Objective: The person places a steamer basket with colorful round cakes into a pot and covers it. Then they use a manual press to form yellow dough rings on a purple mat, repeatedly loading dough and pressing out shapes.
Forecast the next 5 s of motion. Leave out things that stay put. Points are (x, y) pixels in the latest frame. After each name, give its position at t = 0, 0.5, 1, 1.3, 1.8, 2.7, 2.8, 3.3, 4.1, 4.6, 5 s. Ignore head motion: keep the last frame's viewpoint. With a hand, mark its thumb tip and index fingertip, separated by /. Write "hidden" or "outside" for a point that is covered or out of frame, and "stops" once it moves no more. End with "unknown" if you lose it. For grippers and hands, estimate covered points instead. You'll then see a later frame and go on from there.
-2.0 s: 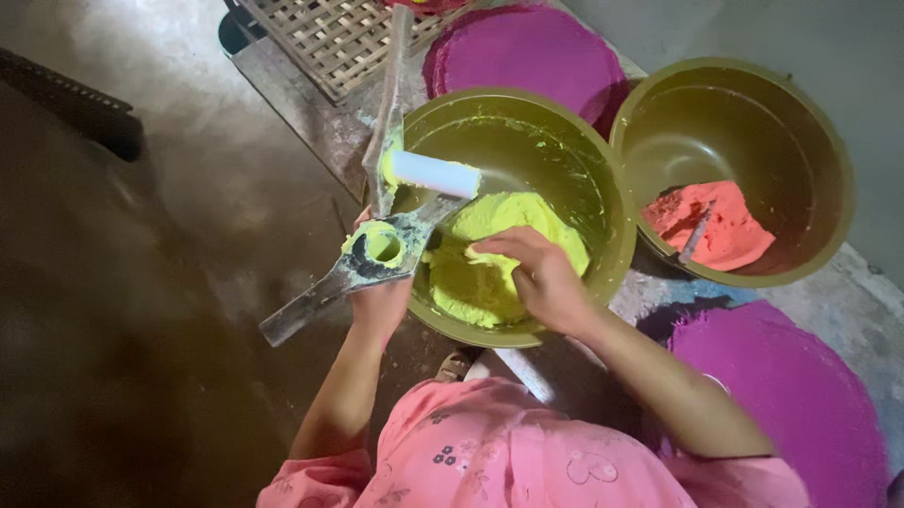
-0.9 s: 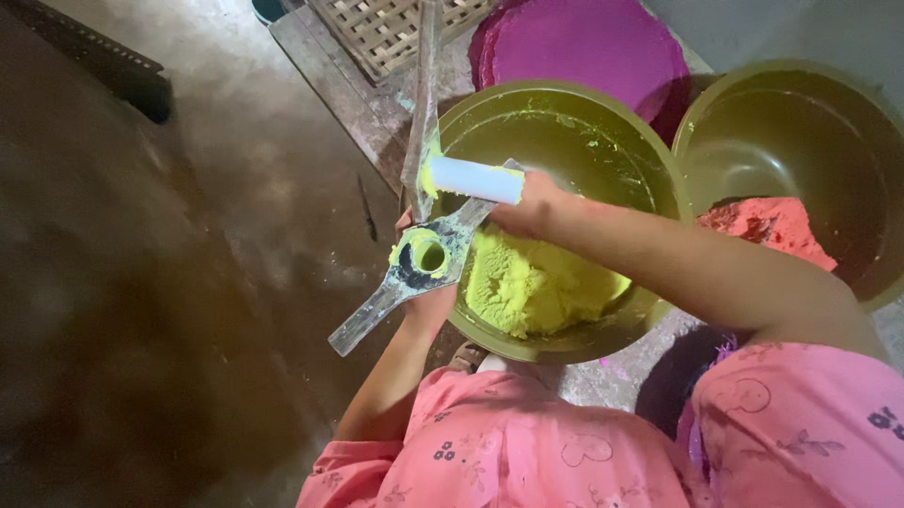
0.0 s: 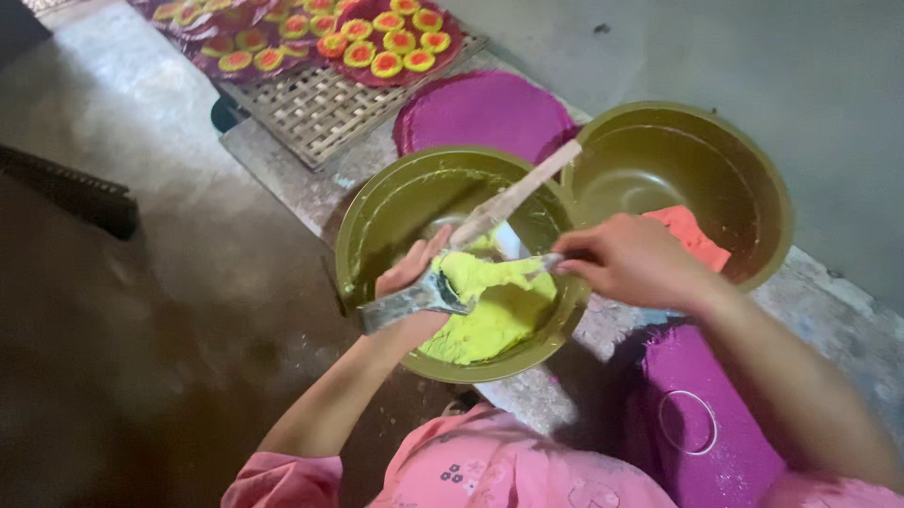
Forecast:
wooden press half with brass barrel: (439, 289) (420, 269) (432, 259) (422, 255) (440, 287) (438, 293) (411, 275) (397, 247) (534, 342) (612, 446) (737, 450)
wooden press half with white plunger: (490, 219) (460, 200) (437, 161) (449, 170) (499, 213) (510, 246) (466, 216) (434, 167) (623, 285) outside outside
flat metal dough spatula: (534, 265) (534, 261) (510, 275) (488, 298) (525, 276) (500, 276) (497, 276) (485, 276) (448, 294) stops
left hand: (465, 291)/(457, 244) (450, 274)/(451, 236) (446, 262)/(412, 205) (427, 250)/(392, 192) (451, 268)/(430, 214) (449, 300)/(464, 268) (430, 283)/(433, 252) (426, 249)/(415, 219) (525, 371)/(550, 333) (655, 486)/(659, 443) outside/(795, 485)
right hand: (567, 273)/(555, 256) (570, 292)/(550, 266) (522, 291)/(513, 258) (513, 317)/(494, 281) (534, 288)/(526, 278) (506, 319)/(499, 301) (549, 318)/(536, 294) (500, 294)/(487, 260) (668, 292)/(651, 206) outside outside

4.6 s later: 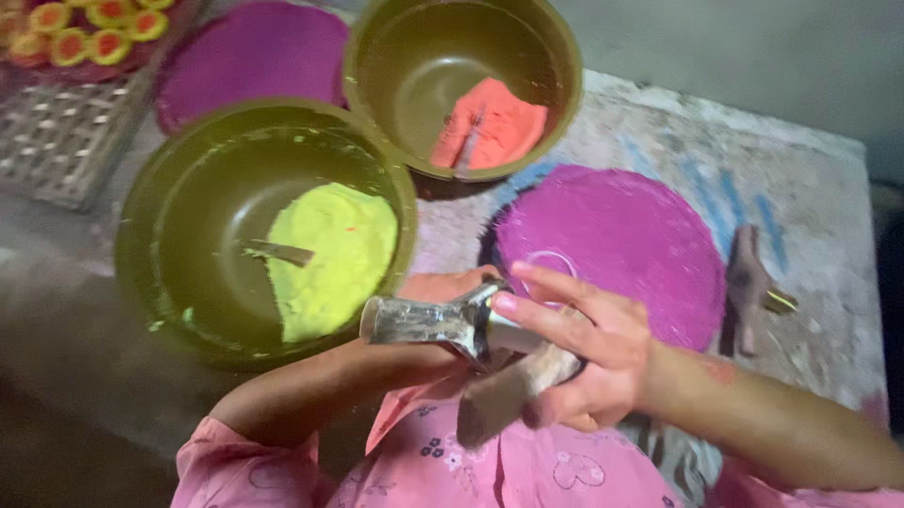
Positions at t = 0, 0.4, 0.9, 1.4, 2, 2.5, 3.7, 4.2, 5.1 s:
wooden press half with brass barrel: (459, 322) (564, 269) (715, 275) (683, 275) (602, 296) (562, 284) (682, 290) (746, 341) (736, 333)
wooden press half with white plunger: (530, 374) (654, 294) (800, 318) (753, 311) (652, 277) (589, 267) (738, 289) (821, 365) (808, 364)
thin white ring mold: (547, 275) (551, 280) (555, 284) (569, 292) (574, 282) (574, 282) (574, 282) (579, 266) (559, 283)
round purple mat: (610, 254) (610, 254) (610, 254) (610, 254) (610, 254) (610, 254) (610, 254) (610, 254) (623, 273)
left hand: (502, 336)/(498, 297) (597, 328)/(613, 273) (540, 263)/(537, 255) (566, 318)/(568, 312) (540, 207)/(557, 189) (489, 190)/(503, 195) (566, 278)/(569, 222) (556, 304)/(561, 220) (535, 316)/(547, 307)
right hand: (531, 378)/(530, 387) (721, 392)/(650, 317) (779, 408)/(723, 334) (768, 392)/(704, 342) (697, 309)/(661, 353) (635, 289)/(632, 346) (797, 340)/(714, 346) (841, 429)/(716, 383) (818, 424)/(713, 368)

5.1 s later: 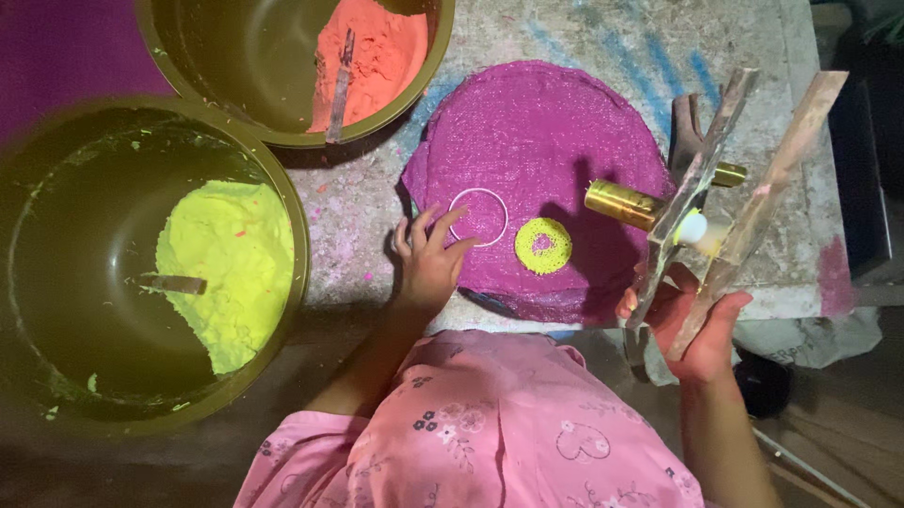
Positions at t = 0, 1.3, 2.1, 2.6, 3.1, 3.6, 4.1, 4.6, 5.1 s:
wooden press half with brass barrel: (670, 222) (483, 225) (488, 207) (591, 147) (668, 200) (428, 377) (290, 390) (161, 316) (45, 354)
wooden press half with white plunger: (743, 237) (509, 199) (517, 191) (636, 144) (721, 177) (502, 390) (355, 404) (189, 216) outside
flat metal dough spatula: (169, 284) (169, 284) (169, 284) (169, 284) (169, 284) (169, 284) (169, 284) (169, 284) (189, 277)
thin white ring mold: (477, 217) (481, 227) (481, 227) (485, 227) (479, 155) (460, 126) stops
left hand: (466, 256)/(476, 243) (383, 136)/(410, 152) (398, 131)/(420, 147) (490, 262)/(478, 178) (506, 199)/(487, 91) (449, 367)/(464, 339) (279, 377)/(279, 353) (186, 338)/(212, 306) (78, 322)/(9, 320)
right hand: (756, 298)/(653, 262) (550, 211)/(569, 252) (552, 201)/(576, 226) (678, 198)/(617, 200) (696, 269)/(638, 258) (545, 374)/(514, 291) (390, 385)/(402, 352) (108, 157)/outside (176, 229)/(197, 228)

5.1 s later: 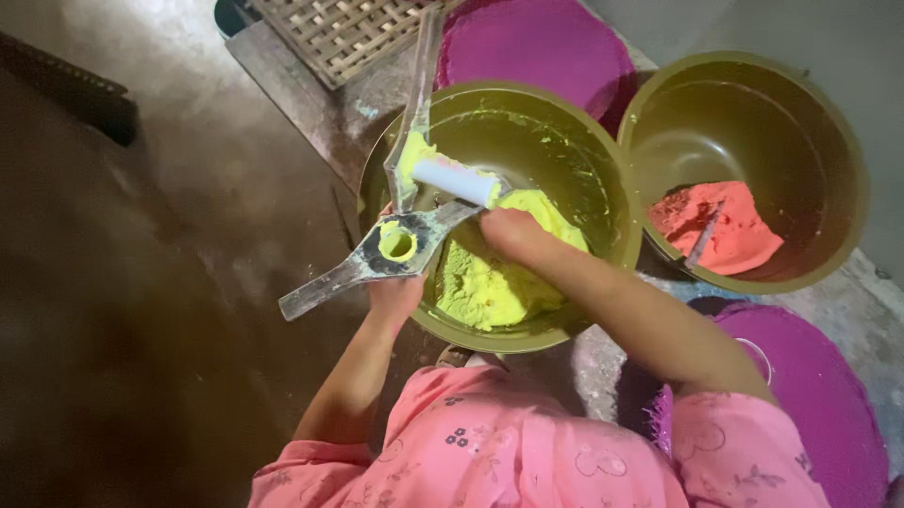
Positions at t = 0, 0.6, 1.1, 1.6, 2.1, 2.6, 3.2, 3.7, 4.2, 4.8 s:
wooden press half with brass barrel: (395, 244) (395, 250) (440, 267) (459, 275) (454, 263) (460, 262) (412, 199) (379, 159) (516, 292) (504, 330)
wooden press half with white plunger: (418, 165) (416, 167) (506, 179) (549, 230) (543, 209) (539, 203) (443, 101) (401, 89) (619, 243) (563, 393)
flat metal dough spatula: (484, 266) (507, 288) (577, 296) (539, 307) (541, 292) (526, 286) (506, 273) (481, 276) hidden hidden
left hand: (428, 245)/(408, 211) (434, 239)/(409, 206) (481, 266)/(467, 224) (500, 297)/(507, 266) (494, 269)/(496, 228) (486, 273)/(492, 220) (447, 204)/(429, 166) (407, 175)/(396, 151) (524, 321)/(549, 282) (540, 387)/(550, 346)
right hand: (486, 227)/(490, 234) (538, 320)/(501, 289) (627, 304)/(601, 293) (590, 336)/(574, 310) (600, 328)/(585, 301) (569, 309)/(542, 270) (520, 283)/(504, 245) (509, 296)/(491, 268) (667, 243)/(638, 161) (569, 418)/(581, 358)

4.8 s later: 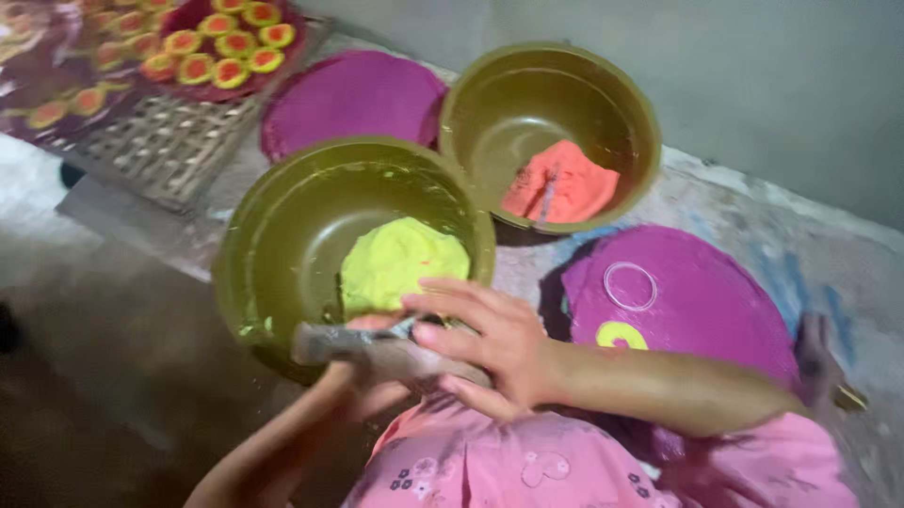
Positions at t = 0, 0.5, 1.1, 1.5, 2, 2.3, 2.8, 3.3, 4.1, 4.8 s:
wooden press half with brass barrel: (388, 339) (606, 304) (845, 428) (800, 410) (660, 388) (656, 381) (619, 350) (622, 325) (776, 393) (816, 433)
wooden press half with white plunger: (417, 363) (693, 361) outside (890, 479) (738, 411) (718, 376) (658, 342) (660, 324) (853, 414) (893, 473)
thin white ring mold: (630, 286) (630, 286) (630, 286) (631, 350) (622, 358) (622, 358) (622, 358) (622, 358) (619, 357) (604, 317)
round purple mat: (678, 325) (678, 325) (689, 361) (679, 350) (679, 350) (679, 350) (679, 350) (679, 350) (679, 350) (682, 360)
left hand: (443, 372)/(436, 332) (580, 353)/(556, 281) (575, 355)/(546, 301) (607, 380)/(612, 377) (643, 322)/(651, 292) (610, 262)/(639, 267) (560, 254)/(573, 262) (575, 232)/(586, 244) (600, 397)/(627, 322) (567, 334)/(563, 284)
right hand: (442, 383)/(407, 325) (693, 466)/(650, 377) outside/(800, 482) outside/(771, 462) (774, 491)/(691, 454) (759, 418)/(696, 435) (698, 365)/(688, 428) (691, 354)/(684, 389) outside/(781, 448) outside/(770, 475)

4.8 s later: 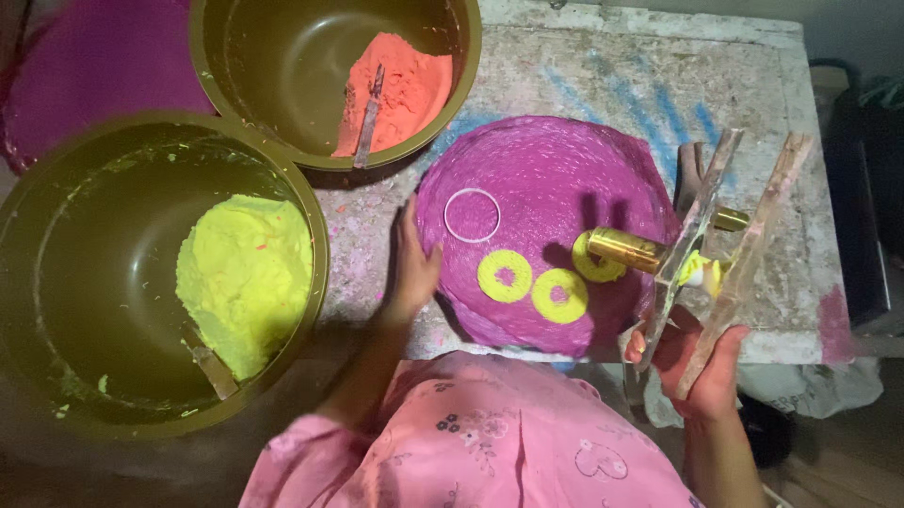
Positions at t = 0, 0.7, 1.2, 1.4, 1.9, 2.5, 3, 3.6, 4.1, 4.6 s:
wooden press half with brass barrel: (674, 261) (626, 246) (507, 287) (478, 270) (485, 257) (493, 262) (552, 200) (608, 237) (410, 396) (96, 390)
wooden press half with white plunger: (737, 275) (687, 250) (538, 260) (509, 244) (517, 238) (519, 239) (595, 195) (646, 232) (470, 405) (361, 346)
thin white ring mold: (472, 214) (482, 273) (478, 276) (478, 276) (478, 276) (478, 276) (482, 273) (471, 206) (455, 181) (455, 181)
round purple mat: (544, 236) (525, 234) stops
left hand: (444, 245)/(418, 196) (477, 313)/(483, 297) (397, 182)/(443, 196) (370, 179)/(407, 197) (399, 177)/(424, 196) (406, 191)/(427, 205) (479, 311)/(471, 229) (501, 260)/(493, 164) (419, 410)/(434, 384) (186, 415)/(194, 375)
right hand: (753, 331)/(645, 311) (707, 304)/(617, 297) (580, 276)/(572, 324) (550, 261)/(569, 306) (545, 257)/(562, 265) (548, 256)/(572, 271) (630, 238)/(597, 241) (621, 296)/(608, 305) (522, 419)/(507, 336) (405, 321)/(394, 277)

